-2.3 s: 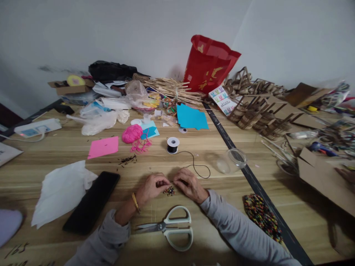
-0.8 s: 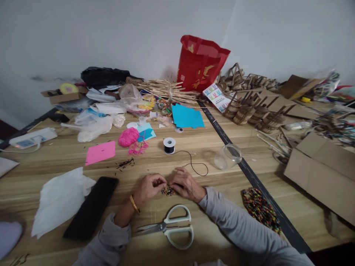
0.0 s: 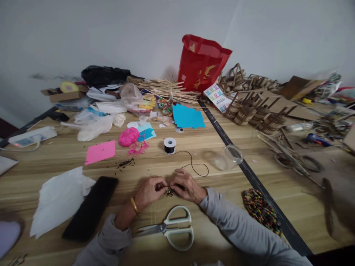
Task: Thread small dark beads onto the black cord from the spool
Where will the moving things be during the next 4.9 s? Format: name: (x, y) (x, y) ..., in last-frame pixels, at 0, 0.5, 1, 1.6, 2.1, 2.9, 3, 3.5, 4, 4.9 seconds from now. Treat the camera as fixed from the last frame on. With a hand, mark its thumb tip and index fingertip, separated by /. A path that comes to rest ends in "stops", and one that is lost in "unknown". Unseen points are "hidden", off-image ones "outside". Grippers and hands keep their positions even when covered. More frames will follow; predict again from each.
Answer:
left hand: (166, 188)/(166, 190) (166, 184)/(167, 184) (170, 186)/(172, 188) (168, 184)/(169, 183) stops
right hand: (171, 187)/(171, 189) (173, 182)/(173, 183) (173, 179)/(173, 181) (174, 180)/(173, 181) (173, 183)/(172, 184) stops

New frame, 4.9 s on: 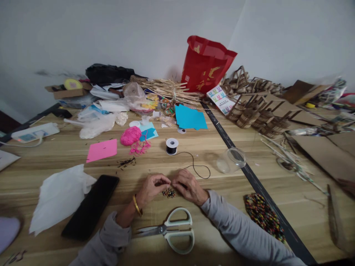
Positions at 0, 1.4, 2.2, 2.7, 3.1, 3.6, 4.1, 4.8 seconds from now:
right hand: (174, 185)/(173, 186) (174, 185)/(173, 186) (173, 186)/(173, 187) (172, 189)/(174, 187) (172, 189)/(173, 187) (181, 189)/(177, 184) (174, 190)/(176, 188) (177, 188)/(177, 185)

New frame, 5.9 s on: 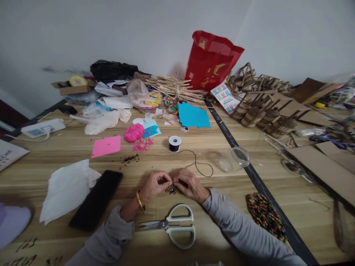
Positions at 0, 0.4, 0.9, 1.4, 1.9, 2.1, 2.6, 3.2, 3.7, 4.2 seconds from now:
left hand: (172, 183)/(171, 185) (172, 182)/(172, 183) (173, 182)/(173, 185) (172, 181)/(172, 184) (172, 182)/(172, 185) (171, 181)/(171, 184) (170, 181)/(170, 184) (168, 183)/(168, 186) (163, 189)/(166, 190) (165, 188)/(167, 190)
right hand: (175, 184)/(175, 184) (174, 183)/(175, 184) (175, 184)/(176, 184) (205, 189)/(203, 188) (191, 190)/(188, 185) (173, 185)/(173, 178) (173, 181)/(172, 182) (174, 182)/(174, 184) (174, 182)/(174, 184) (174, 181)/(173, 180)

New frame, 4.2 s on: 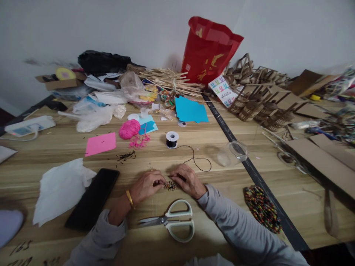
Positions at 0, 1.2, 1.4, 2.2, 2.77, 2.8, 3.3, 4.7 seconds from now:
small dark bead: hidden hidden hidden hidden hidden hidden (171, 185) (169, 174)
left hand: (163, 184)/(165, 186) (165, 189)/(164, 189) (165, 188)/(165, 190) (163, 182)/(165, 183) (169, 185)/(170, 186) (169, 185)/(170, 186) (169, 186)/(171, 187) (170, 176)/(169, 174)

